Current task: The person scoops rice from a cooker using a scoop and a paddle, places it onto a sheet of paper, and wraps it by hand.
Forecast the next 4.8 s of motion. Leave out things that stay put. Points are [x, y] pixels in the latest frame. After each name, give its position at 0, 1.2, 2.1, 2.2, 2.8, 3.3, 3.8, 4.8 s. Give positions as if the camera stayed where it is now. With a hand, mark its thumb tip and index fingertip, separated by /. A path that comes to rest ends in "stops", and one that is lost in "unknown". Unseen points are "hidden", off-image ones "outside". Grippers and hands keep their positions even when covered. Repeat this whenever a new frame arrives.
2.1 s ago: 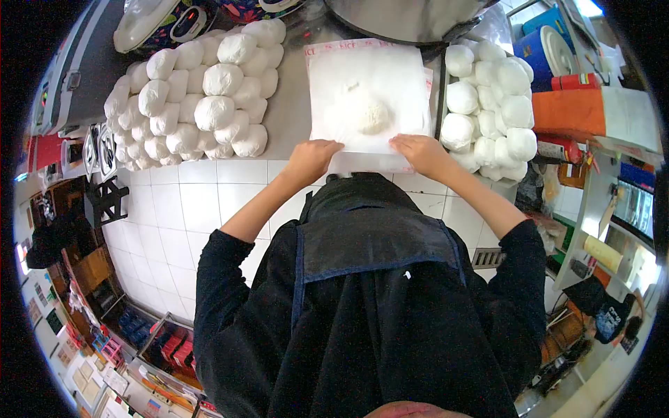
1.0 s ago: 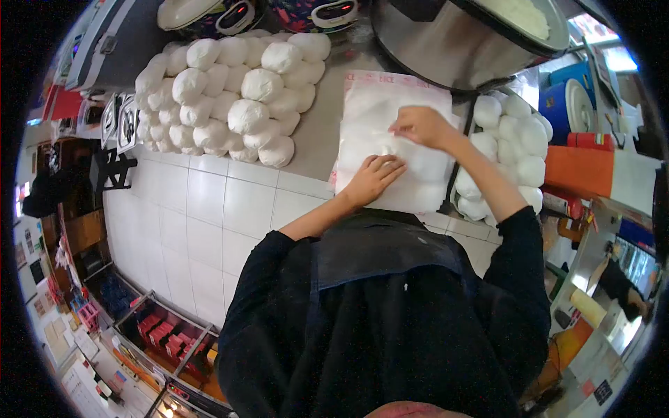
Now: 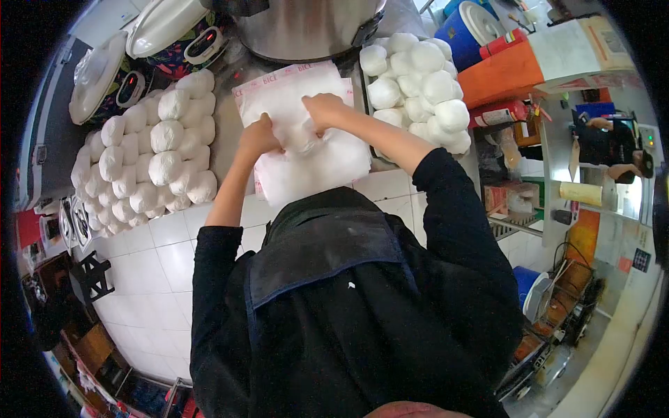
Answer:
white paper wrapper with rice portion: [298, 136] [299, 141] [278, 110] [228, 104] [166, 91] hidden hidden hidden
left hand: [282, 146]/[268, 122] [287, 140]/[282, 133] [253, 132]/[253, 117] [227, 142]/[217, 129] [155, 112]/[144, 97] outside outside outside
right hand: [319, 127]/[313, 109] [301, 136]/[302, 130] [270, 114]/[279, 102] [228, 93]/[230, 97] [161, 91]/[169, 77] outside outside outside

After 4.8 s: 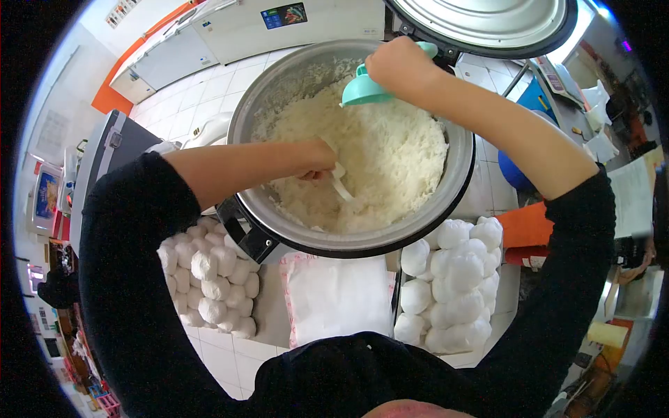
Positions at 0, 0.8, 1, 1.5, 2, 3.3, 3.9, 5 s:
teal rice scoop: [368, 90] [336, 179] [332, 188] [366, 79] [365, 64] [405, 81] [469, 193] hidden
white rice paddle: [339, 180] [116, 257] [107, 252] [206, 159] [299, 146] [365, 114] hidden hidden
left hand: [330, 166]/[321, 167] [116, 274]/[142, 269] [113, 276]/[127, 260] [194, 191]/[220, 210] [278, 174]/[273, 207] [318, 116]/[322, 152] [207, 135]/[209, 155] unknown
right hand: [391, 73]/[389, 70] [358, 170]/[362, 165] [358, 188]/[367, 181] [376, 121]/[380, 124] [382, 114]/[387, 94] [425, 123]/[421, 115] [473, 225]/[449, 224] unknown

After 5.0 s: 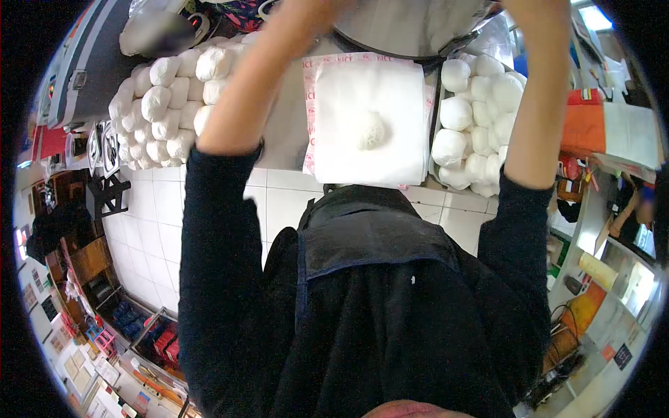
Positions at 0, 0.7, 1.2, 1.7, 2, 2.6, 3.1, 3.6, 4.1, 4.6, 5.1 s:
white paper wrapper with rice portion: [369, 125] [365, 124] [364, 124] [365, 124] [366, 125] [365, 125] [365, 127] [366, 125] [365, 129] [361, 129] [361, 136]

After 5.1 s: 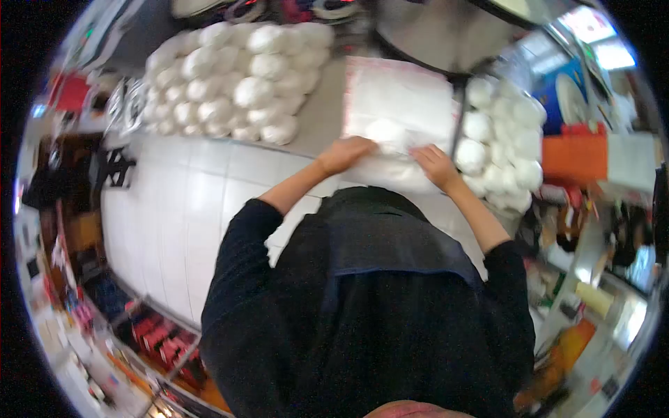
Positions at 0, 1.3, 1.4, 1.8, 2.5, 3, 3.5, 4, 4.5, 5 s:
white paper wrapper with rice portion: [390, 138] [397, 140] [395, 135] [399, 122] [395, 109] [239, 60] [278, 19] stops
left hand: [364, 151]/[375, 144] [381, 148]/[384, 134] [379, 141]/[374, 129] [392, 130]/[393, 124] [379, 114]/[378, 106] [304, 138]/[301, 128] [263, 53]/[256, 38] outside outside unknown
right hand: [419, 160]/[412, 149] [410, 148]/[410, 139] [411, 139]/[411, 137] [401, 126]/[404, 119] [390, 114]/[403, 97] [240, 56]/[257, 47] outside outside outside outside

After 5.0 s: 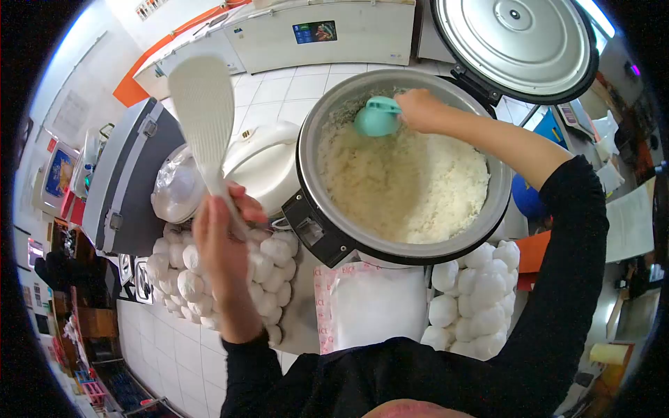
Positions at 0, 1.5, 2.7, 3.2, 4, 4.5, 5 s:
white paper wrapper with rice portion: [378, 308] [378, 308] [378, 308] [378, 308] [382, 312] [382, 310] [368, 321]
teal rice scoop: [377, 117] [437, 104] hidden hidden hidden hidden hidden
white rice paddle: [205, 120] [411, 155] hidden hidden hidden hidden hidden
left hand: [208, 187]/[235, 175] [378, 177]/[385, 203] unknown
right hand: [399, 118]/[395, 98] [453, 146]/[441, 137] unknown

